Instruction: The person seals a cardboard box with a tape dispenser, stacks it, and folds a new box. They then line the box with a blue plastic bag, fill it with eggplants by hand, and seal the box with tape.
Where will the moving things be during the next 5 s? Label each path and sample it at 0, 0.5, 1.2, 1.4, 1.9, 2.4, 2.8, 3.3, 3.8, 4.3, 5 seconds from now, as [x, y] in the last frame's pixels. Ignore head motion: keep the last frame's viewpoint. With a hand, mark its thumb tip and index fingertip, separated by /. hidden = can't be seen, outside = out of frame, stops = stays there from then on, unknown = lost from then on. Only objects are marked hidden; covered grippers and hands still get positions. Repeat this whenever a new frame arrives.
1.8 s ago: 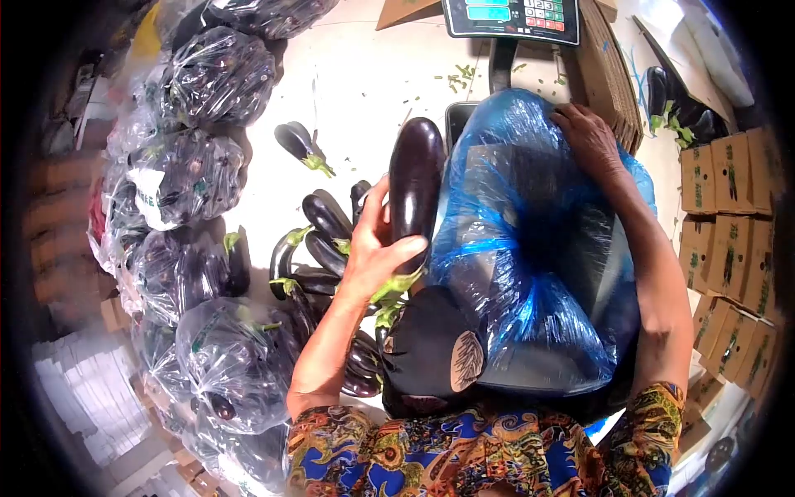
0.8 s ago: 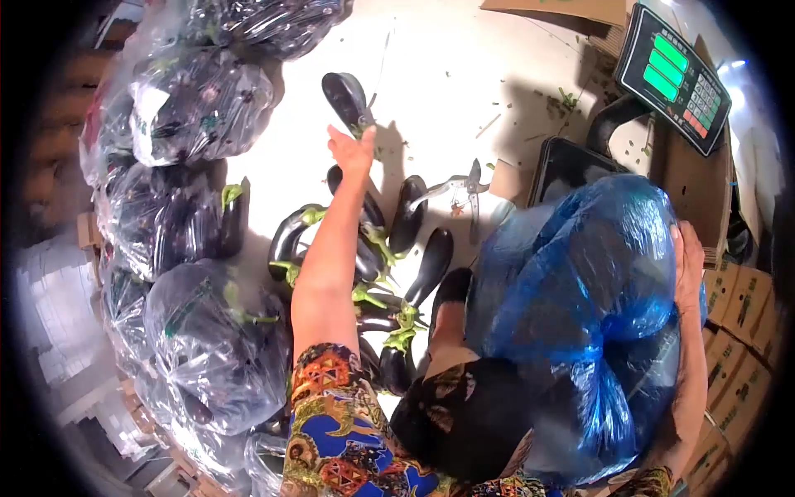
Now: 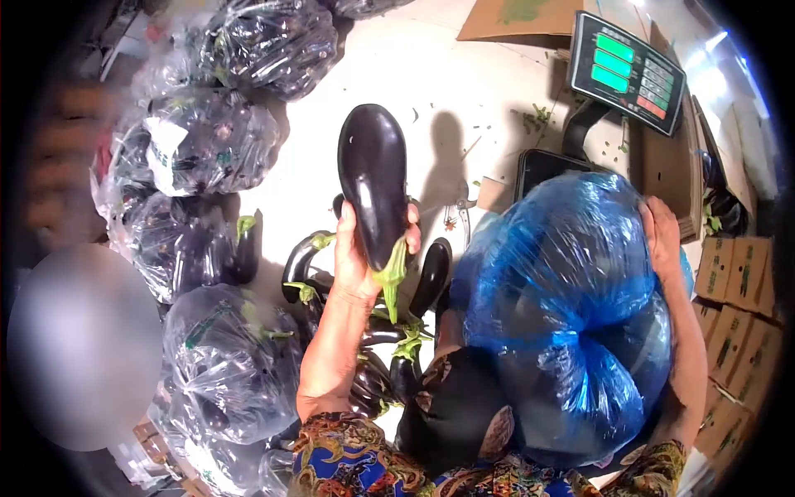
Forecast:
blue plastic bag: [569, 317] [586, 334] [577, 325] [590, 330] [620, 343] [630, 346] [612, 331] [589, 320] [602, 331] [590, 362] [579, 304]
open cardboard box: [571, 329] [585, 346] [578, 339] [593, 340] [621, 356] [633, 358] [619, 347] [595, 338] [602, 344] [586, 374] [586, 325]
plump dark eggplant: [374, 186] [620, 293] [669, 320] [681, 328] [629, 391] hidden hidden hidden hidden hidden hidden
long-stemmed dark eggplant: hidden hidden hidden hidden hidden hidden hidden [357, 219] [365, 192] [730, 408] [582, 289]
left hand: [340, 206]/[408, 195] [599, 283]/[606, 295] [656, 395]/[645, 291] [653, 407]/[666, 298] [633, 429]/[608, 378] unknown
right hand: [644, 208]/[646, 209] [638, 206]/[638, 202] [643, 213]/[647, 205] [657, 230]/[664, 210] [670, 268]/[689, 245] [680, 268]/[683, 261] [682, 244]/[682, 251] [659, 220]/[666, 211] [657, 225]/[659, 205] [645, 208]/[651, 204] [645, 206]/[647, 203]

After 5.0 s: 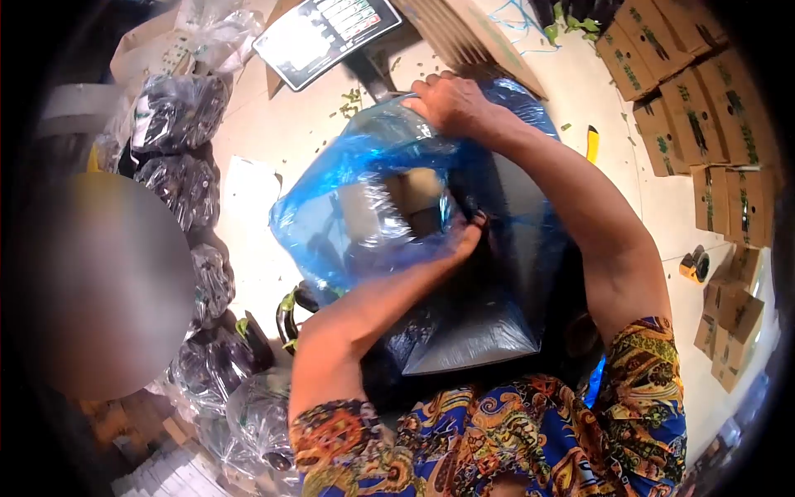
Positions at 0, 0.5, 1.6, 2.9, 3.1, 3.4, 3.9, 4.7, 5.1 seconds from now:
blue plastic bag: [429, 224] [425, 214] [444, 205] [420, 229] [452, 207] [465, 211] [454, 204] [416, 229] [435, 216]
open cardboard box: [447, 236] [432, 226] [451, 218] [444, 231] [461, 217] [450, 220] [440, 224] [440, 224] [452, 214]
oval dark eggplant: hidden hidden [313, 301] [418, 214] hidden hidden hidden hidden hidden
long purple eggplant: [309, 367] [309, 367] [309, 367] [309, 367] [309, 367] [309, 367] [309, 367] [285, 361] [277, 338]
left hand: [478, 215]/[460, 203] [454, 368]/[481, 336] [322, 296]/[306, 313] [333, 240]/[315, 214] [375, 246]/[355, 216] [366, 247]/[376, 226] [334, 319]/[315, 316] [264, 365]/[287, 333] [250, 336]/[298, 300]
right hand: [408, 102]/[423, 92] [416, 94]/[423, 79] [494, 264]/[478, 256] [388, 221]/[406, 196] [410, 209]/[418, 185] [448, 208]/[447, 189] [460, 192]/[456, 174] [431, 214]/[424, 205] [452, 123]/[426, 83]

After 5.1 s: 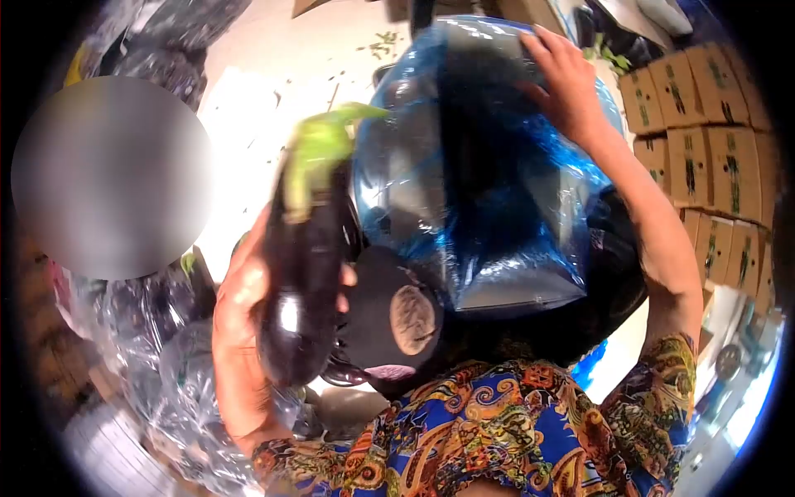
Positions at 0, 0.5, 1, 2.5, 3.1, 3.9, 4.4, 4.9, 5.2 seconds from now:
blue plastic bag: [478, 168] [473, 175] [464, 186] [473, 176] [504, 159] [480, 165] [476, 167] [481, 171] [475, 168]
open cardboard box: [484, 174] [469, 183] [473, 189] [484, 178] [497, 171] [486, 175] stops
long purple eggplant: [304, 261] [454, 159] hidden hidden hidden hidden hidden hidden hidden
glossy dark eggplant: [275, 283] [275, 283] [275, 283] [279, 265] [297, 104] hidden hidden hidden hidden
scarred reddish-purple eggplant: [292, 301] [292, 301] [292, 301] [292, 301] [292, 301] [292, 301] [292, 301] [264, 312] [206, 328]
left hand: [257, 252]/[323, 216] [511, 190]/[489, 170] [263, 213]/[254, 187] [253, 250]/[292, 226] [280, 60]/[311, 66] [279, 273]/[281, 269] [318, 328]/[289, 308] [294, 309]/[280, 290] [216, 306]/[260, 271]
right hand: [524, 85]/[525, 39] [502, 91]/[497, 37] [528, 82]/[505, 44] [545, 85]/[514, 39] [531, 94]/[519, 55] [534, 83]/[536, 42] [523, 71]/[520, 29] [527, 72]/[521, 32] [539, 69]/[529, 31]

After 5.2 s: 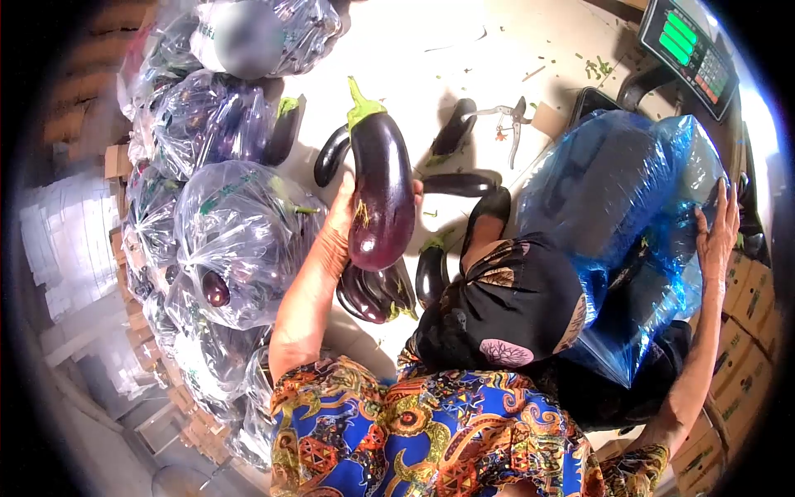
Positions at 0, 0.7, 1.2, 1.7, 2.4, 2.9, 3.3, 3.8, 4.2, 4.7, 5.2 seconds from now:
blue plastic bag: [621, 230] [697, 303] [639, 245] [649, 244] [643, 244] [648, 254] [670, 258] [630, 250] [634, 257] [647, 248] [665, 268]
open cardboard box: [624, 242] [687, 308] [633, 255] [635, 253] [637, 250] [649, 263] [675, 273] [657, 267] stops
scarred reddish-purple eggplant: [380, 189] [658, 199] [683, 337] [622, 275] hidden hidden hidden hidden hidden hidden hidden
scarred dark eggplant: [431, 276] hidden hidden hidden [428, 261] [496, 180] [705, 290] [645, 254] [649, 261] [651, 272] hidden
left hand: [344, 167]/[406, 168] [675, 112]/[693, 172] [613, 179]/[610, 137] [583, 197]/[579, 176] [440, 262]/[425, 252] [472, 188]/[470, 128] [671, 292]/[716, 273] [649, 248]/[662, 252] [643, 252]/[660, 267] [644, 281]/[660, 290] [679, 246]/[706, 253]
right hand: [708, 206]/[723, 180] [742, 222]/[708, 173] [703, 301]/[700, 272] [633, 219]/[651, 205] [622, 247]/[621, 228] [702, 185]/[719, 154] [733, 182]/[744, 172] [729, 172]/[734, 171] [712, 194]/[719, 186] [741, 228]/[745, 222] [761, 207]/[756, 202]

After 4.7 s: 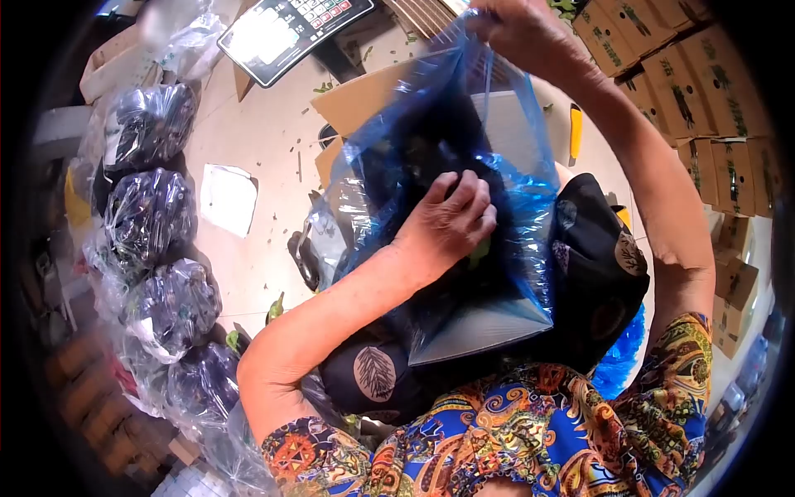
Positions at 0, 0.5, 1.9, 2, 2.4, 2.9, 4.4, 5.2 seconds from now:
blue plastic bag: [447, 193] [463, 197] [476, 166] [475, 155] [479, 151] [416, 205] [426, 190] [426, 190]
open cardboard box: [445, 217] [445, 217] [460, 194] [460, 188] [466, 178] [405, 233] [440, 210] [440, 210]
scarred dark eggplant: [462, 211] hidden [442, 203] [442, 203] [442, 203] [442, 203] hidden hidden
long purple eggplant: [328, 389] [328, 389] [328, 389] [328, 389] [328, 383] [284, 370] [264, 310] hidden
left hand: [468, 224]/[489, 210] [433, 178]/[451, 145] [354, 309]/[354, 304] [354, 363]/[353, 361] [351, 399]/[333, 386] [301, 399]/[294, 373] [245, 337]/[284, 322] [275, 161]/[279, 122]
right hand: [479, 36]/[473, 26] outside [422, 24]/[401, 19] [415, 25]/[401, 11] [406, 39]/[387, 20] [339, 163]/[311, 153] [340, 304]/[347, 299] [459, 334]/[445, 308]

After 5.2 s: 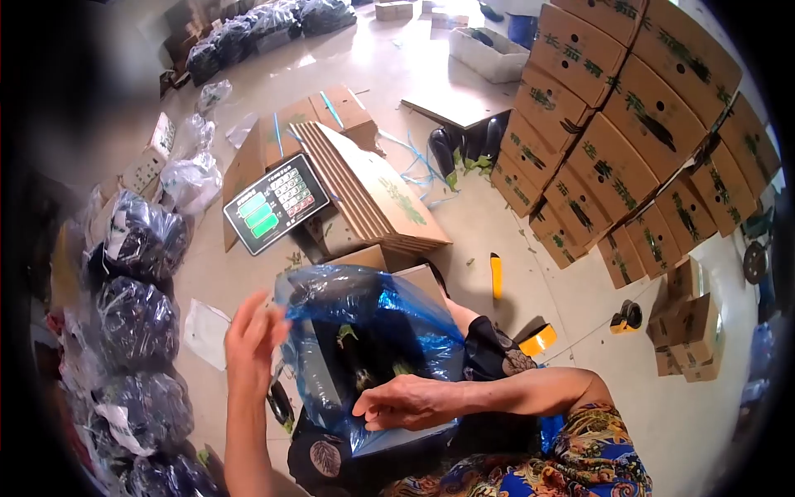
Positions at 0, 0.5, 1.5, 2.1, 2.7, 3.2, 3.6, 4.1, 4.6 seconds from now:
blue plastic bag: [370, 348] [370, 348] [370, 348] [370, 348] [371, 355] [386, 351] [390, 351] [377, 363] [372, 375]
curved purple eggplant: outside outside outside [190, 422] [337, 380] [344, 366] [355, 373] [360, 378] [345, 376]
left hand: [265, 321]/[265, 297] outside outside/[289, 491] [214, 427]/[192, 389] [286, 373]/[279, 357] [299, 394]/[297, 387] [310, 392]/[313, 386] [304, 387]/[309, 382] [288, 393]/[302, 388]
right hand: [371, 426]/[364, 414] [368, 408]/[359, 400] [373, 392]/[367, 387] [285, 352]/[284, 382] [361, 417]/[353, 342] [384, 401]/[349, 358] [402, 408]/[365, 364] [405, 406]/[374, 367] [389, 370]/[372, 338]

